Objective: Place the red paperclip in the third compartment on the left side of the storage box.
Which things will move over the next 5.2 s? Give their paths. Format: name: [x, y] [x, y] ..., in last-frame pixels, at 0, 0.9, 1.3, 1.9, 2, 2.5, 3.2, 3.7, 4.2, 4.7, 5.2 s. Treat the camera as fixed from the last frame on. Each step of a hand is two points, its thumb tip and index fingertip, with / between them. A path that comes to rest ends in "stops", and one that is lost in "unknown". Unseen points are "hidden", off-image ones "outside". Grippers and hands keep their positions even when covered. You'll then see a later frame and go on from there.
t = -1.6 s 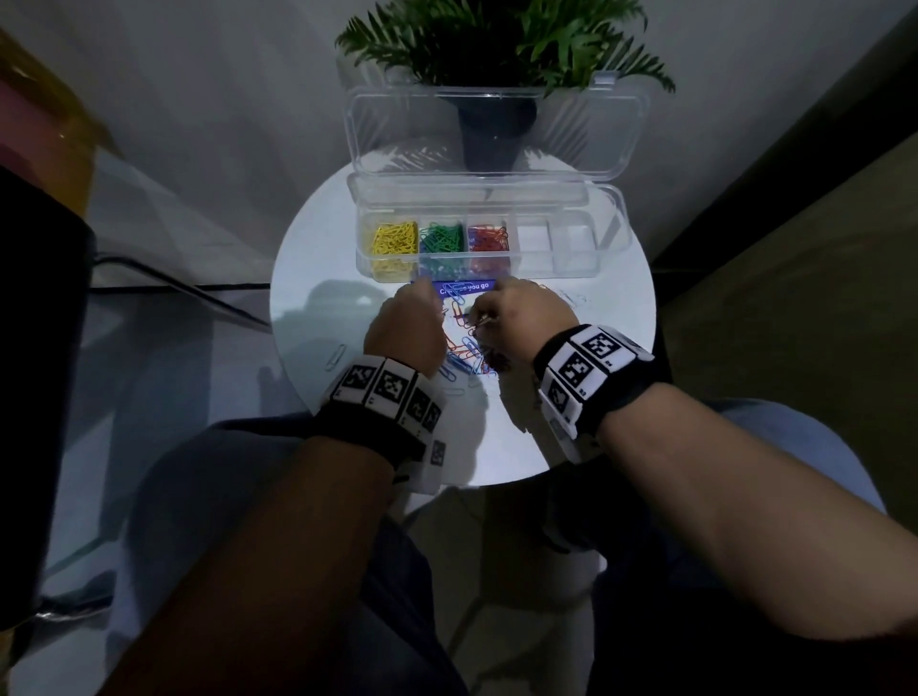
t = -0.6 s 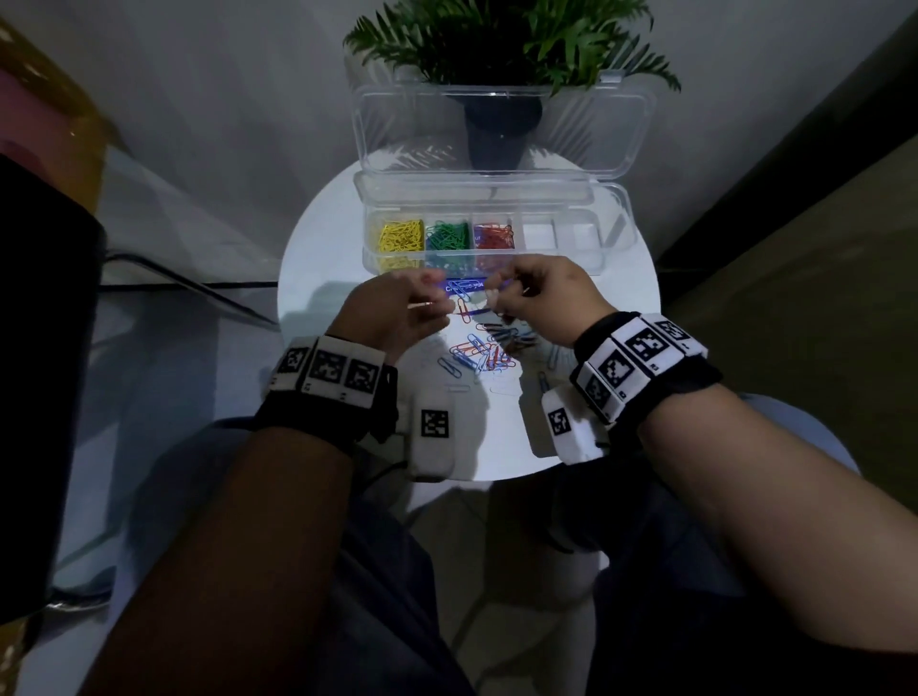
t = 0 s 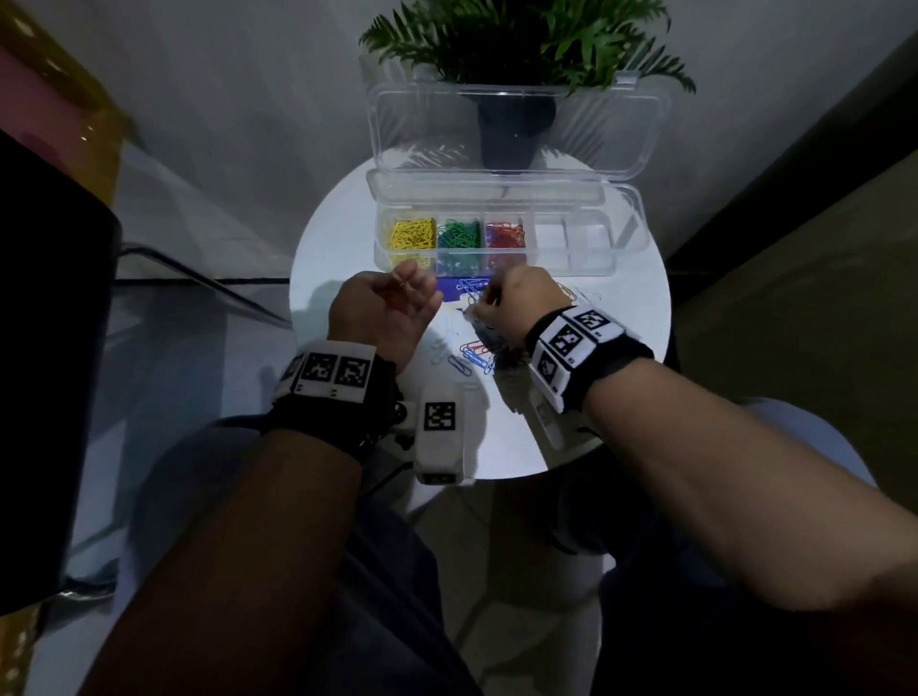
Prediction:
bunch of red paperclips: [403, 297] [384, 308] [395, 302] [426, 311] [439, 312] [410, 297] [414, 295] [417, 298] [417, 296] [425, 299] [433, 292]
left hand: [401, 281]/[414, 267] [381, 288]/[400, 272] [393, 282]/[417, 266] [430, 292]/[464, 280] [443, 288]/[476, 282] [405, 274]/[439, 264] [407, 269]/[438, 262] [415, 270]/[439, 267] [417, 270]/[434, 266] [421, 272]/[458, 266] [424, 268]/[460, 258]
right hand: [474, 304]/[490, 308] [478, 335]/[473, 331] [491, 314]/[494, 316] [497, 299]/[482, 285] [477, 301]/[465, 281] [479, 332]/[479, 328] [523, 313]/[513, 315] [520, 298]/[519, 299] [506, 317]/[509, 310] [502, 281]/[505, 285] [510, 297]/[514, 304]

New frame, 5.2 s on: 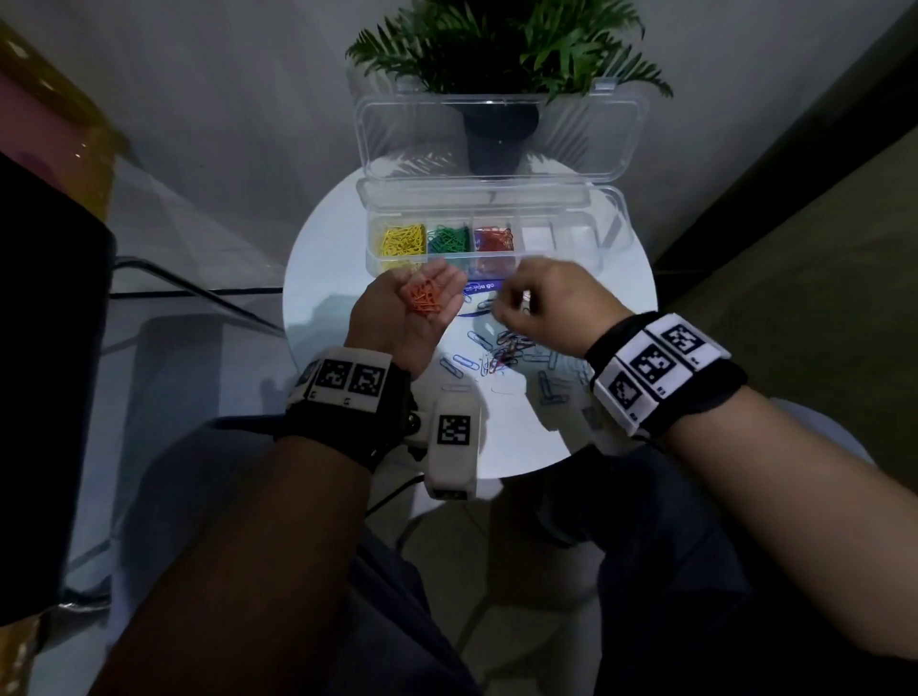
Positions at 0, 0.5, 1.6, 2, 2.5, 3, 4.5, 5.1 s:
right hand: [497, 300]/[502, 306] [510, 335]/[513, 331] [515, 315]/[508, 306] [482, 306]/[480, 300] [469, 286]/[469, 277] [496, 312]/[500, 313] [551, 323]/[536, 326] [527, 344]/[525, 338]

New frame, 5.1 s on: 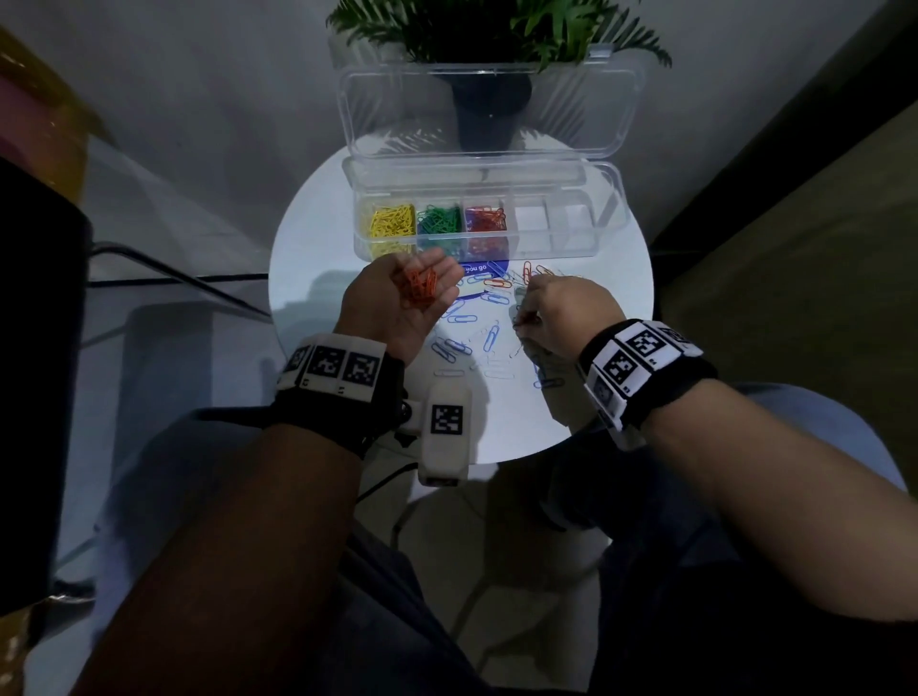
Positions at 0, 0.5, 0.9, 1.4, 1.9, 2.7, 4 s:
left hand: [407, 260]/[443, 254] [400, 260]/[439, 253] [407, 261]/[442, 254] [432, 277]/[457, 267] [417, 269]/[436, 262] [420, 266]/[423, 266] [415, 264]/[449, 259]
right hand: [521, 327]/[518, 321] [524, 296]/[515, 293] [516, 319]/[511, 316] [445, 289]/[443, 289] [516, 294]/[502, 289] [521, 299]/[530, 305] [478, 277]/[491, 264]

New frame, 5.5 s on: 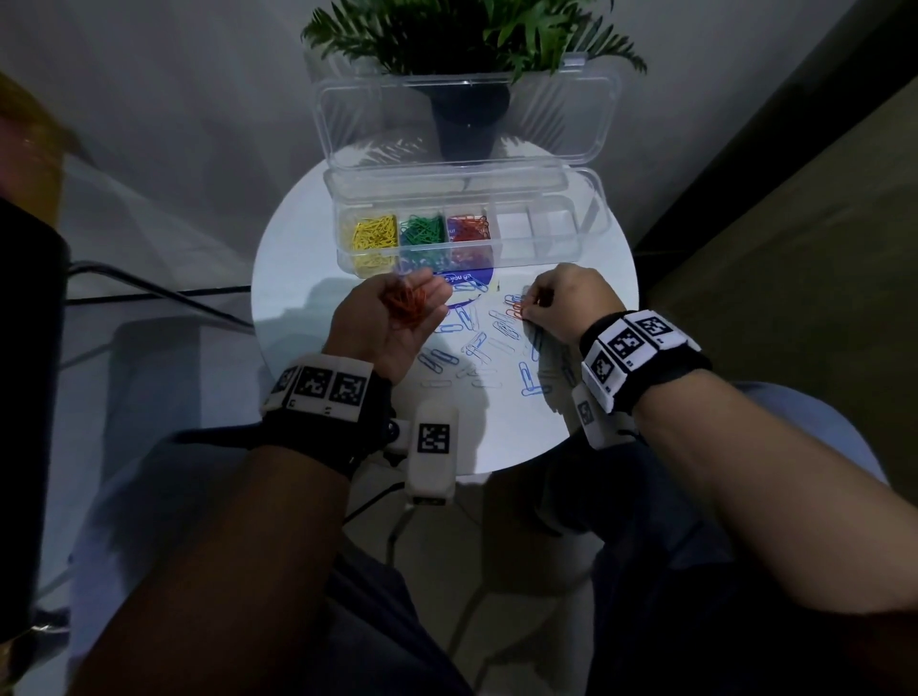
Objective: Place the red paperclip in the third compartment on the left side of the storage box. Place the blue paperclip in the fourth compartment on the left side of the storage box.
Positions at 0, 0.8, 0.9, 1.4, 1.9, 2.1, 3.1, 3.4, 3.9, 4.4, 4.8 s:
bunch of red paperclips: [406, 300] [404, 300] [404, 301] [405, 297] [373, 253] [430, 200] [470, 226] stops
left hand: [402, 277]/[433, 272] [398, 278]/[428, 272] [397, 275]/[426, 271] [415, 281]/[421, 276] [379, 234]/[387, 221] [417, 172]/[433, 175] [334, 289]/[343, 291] [360, 350]/[366, 344] [435, 338]/[435, 327] [434, 305]/[427, 296] [444, 308]/[432, 300]
right hand: [528, 308]/[527, 310] [519, 299]/[529, 303] [518, 273]/[527, 288] [415, 286]/[430, 289] [508, 250]/[502, 236] [505, 244]/[499, 243] [481, 292]/[478, 297] [434, 363]/[449, 353] [468, 335]/[468, 342] [459, 343]/[460, 336] [473, 331]/[472, 333]

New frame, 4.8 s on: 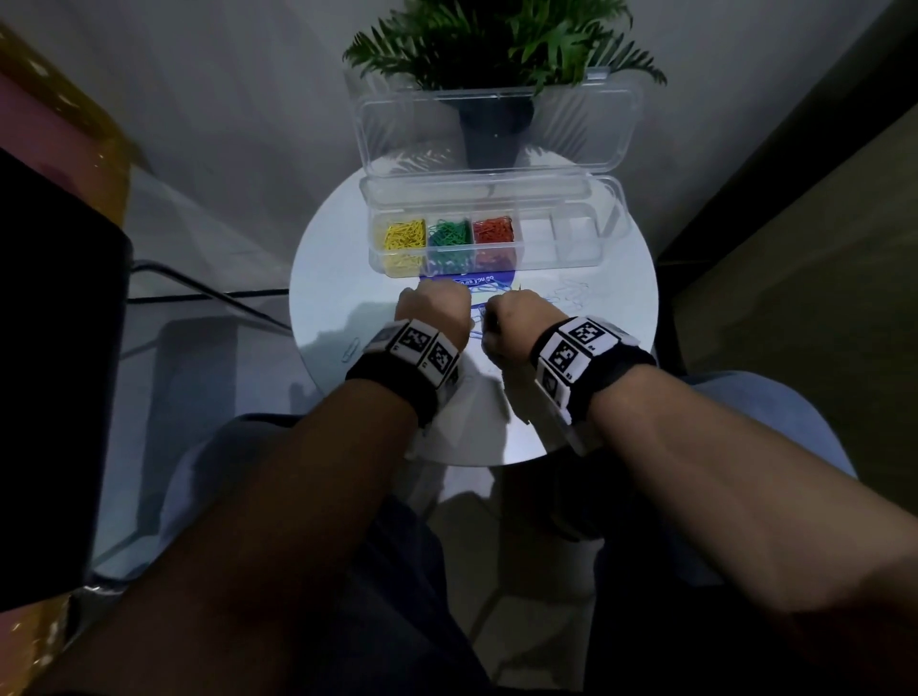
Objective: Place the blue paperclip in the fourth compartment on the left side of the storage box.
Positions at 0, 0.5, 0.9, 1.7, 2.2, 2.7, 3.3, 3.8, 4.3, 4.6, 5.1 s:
bunch of blue paperclips: [478, 311] [478, 311] [478, 311] [389, 318] [387, 306] [388, 296] [408, 301] [382, 297] [380, 294] [382, 294] [393, 292]
left hand: [467, 307]/[456, 300] [458, 304]/[462, 295] [456, 284]/[458, 284] [377, 295]/[402, 286] [379, 281]/[408, 273] [383, 270]/[411, 265] [403, 279]/[437, 265] [379, 273]/[421, 254] [382, 270]/[423, 255] [381, 270]/[421, 253] [389, 264]/[431, 254]
right hand: [494, 330]/[493, 333] [501, 334]/[498, 337] [523, 302]/[523, 313] [482, 302]/[489, 298] [469, 323]/[471, 310] [462, 315]/[467, 319] [420, 279]/[418, 277] [476, 310]/[465, 300] [456, 309]/[463, 287] [463, 301]/[463, 294] [459, 304]/[465, 304]

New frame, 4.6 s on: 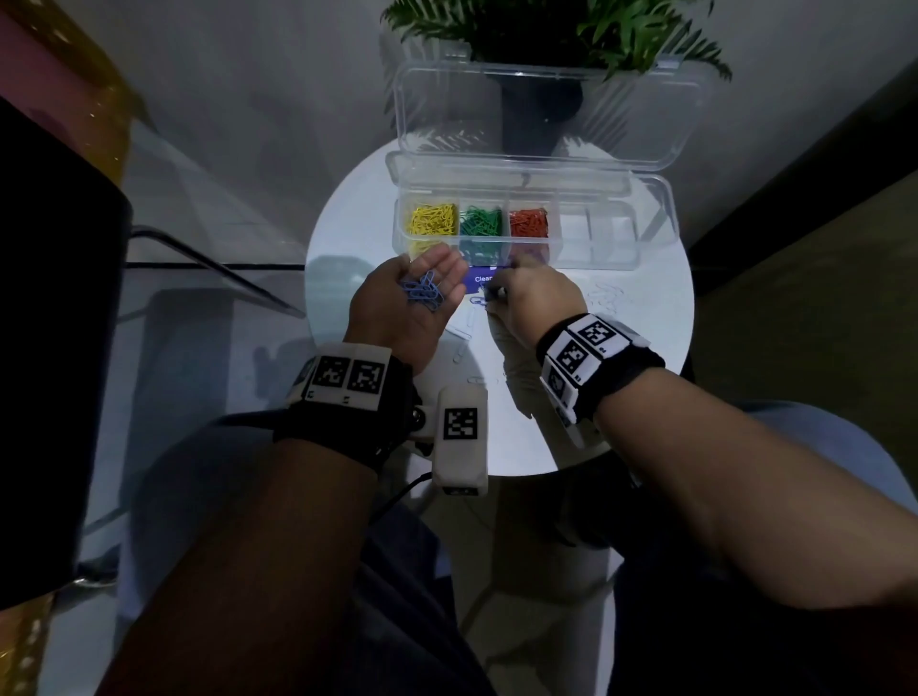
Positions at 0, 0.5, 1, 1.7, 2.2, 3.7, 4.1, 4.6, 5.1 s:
bunch of blue paperclips: [422, 290] [433, 288] [428, 284] [448, 283] [452, 282] [450, 287] [448, 285] [456, 296] [468, 287]
left hand: [413, 260]/[456, 244] [422, 254]/[466, 245] [415, 256]/[456, 245] [438, 254]/[478, 245] [446, 255]/[482, 250] [442, 256]/[486, 248] [440, 254]/[486, 247] [456, 262]/[485, 256] [458, 258]/[500, 250]
right hand: [492, 298]/[491, 289] [489, 301]/[494, 301] [491, 255]/[489, 262] [536, 298]/[518, 294] [566, 283]/[562, 283] [564, 295]/[561, 291] [531, 289]/[529, 283] [489, 280]/[493, 266] [584, 295]/[578, 297]

